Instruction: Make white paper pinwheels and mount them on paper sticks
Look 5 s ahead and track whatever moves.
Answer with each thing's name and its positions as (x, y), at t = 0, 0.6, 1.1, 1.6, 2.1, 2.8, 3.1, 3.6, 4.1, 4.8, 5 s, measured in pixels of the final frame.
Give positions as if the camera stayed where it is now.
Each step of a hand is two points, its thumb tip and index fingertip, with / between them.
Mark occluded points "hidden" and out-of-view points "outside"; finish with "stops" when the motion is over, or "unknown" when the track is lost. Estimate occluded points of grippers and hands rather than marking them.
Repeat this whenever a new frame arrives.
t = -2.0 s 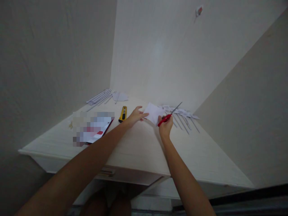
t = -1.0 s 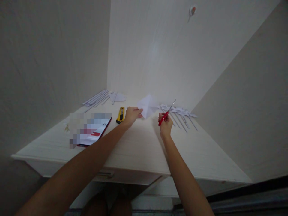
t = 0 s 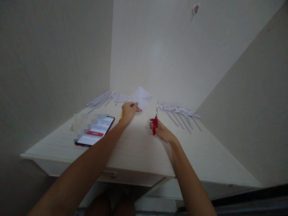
creased white paper square: (141, 98) (141, 97) (140, 97) (141, 97) (142, 97) (147, 100) stops
red-handled scissors: (156, 119) (151, 122) (157, 116) (155, 122) (152, 123) stops
left hand: (138, 103)/(139, 108) (138, 103)/(138, 108) (138, 103)/(138, 107) (138, 102)/(139, 107) (140, 102)/(140, 108) (144, 104)/(143, 110) stops
right hand: (148, 124)/(150, 121) (150, 127)/(151, 128) (157, 121)/(156, 119) (146, 128)/(152, 123) (155, 118)/(145, 128) (157, 116)/(144, 128) stops

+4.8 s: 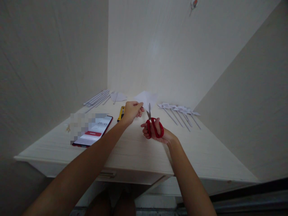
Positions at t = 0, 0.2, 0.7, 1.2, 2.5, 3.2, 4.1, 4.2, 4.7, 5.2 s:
right hand: (156, 115)/(144, 127) (156, 115)/(144, 127) (157, 114)/(144, 127) (156, 114)/(144, 127) (154, 115)/(147, 126) (153, 115)/(149, 127) (153, 116)/(150, 127) (153, 116)/(150, 127) (153, 117)/(150, 129) (153, 119)/(148, 128)

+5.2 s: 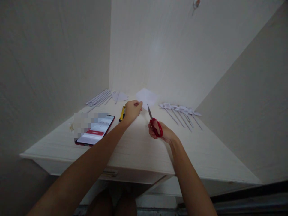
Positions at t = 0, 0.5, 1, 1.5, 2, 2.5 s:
creased white paper square: (146, 98) (148, 104) (158, 113) (150, 102) (147, 97) (148, 97)
red-handled scissors: (153, 121) (170, 113) (174, 115) (163, 116) (159, 121) (155, 123)
left hand: (142, 102)/(141, 109) (141, 103)/(140, 102) (153, 110)/(152, 111) (146, 105)/(144, 111) (142, 102)/(142, 108) (144, 101)/(143, 107)
right hand: (155, 119)/(150, 128) (160, 112)/(163, 115) (163, 114)/(169, 116) (159, 116)/(160, 119) (153, 121)/(152, 119) (161, 117)/(146, 129)

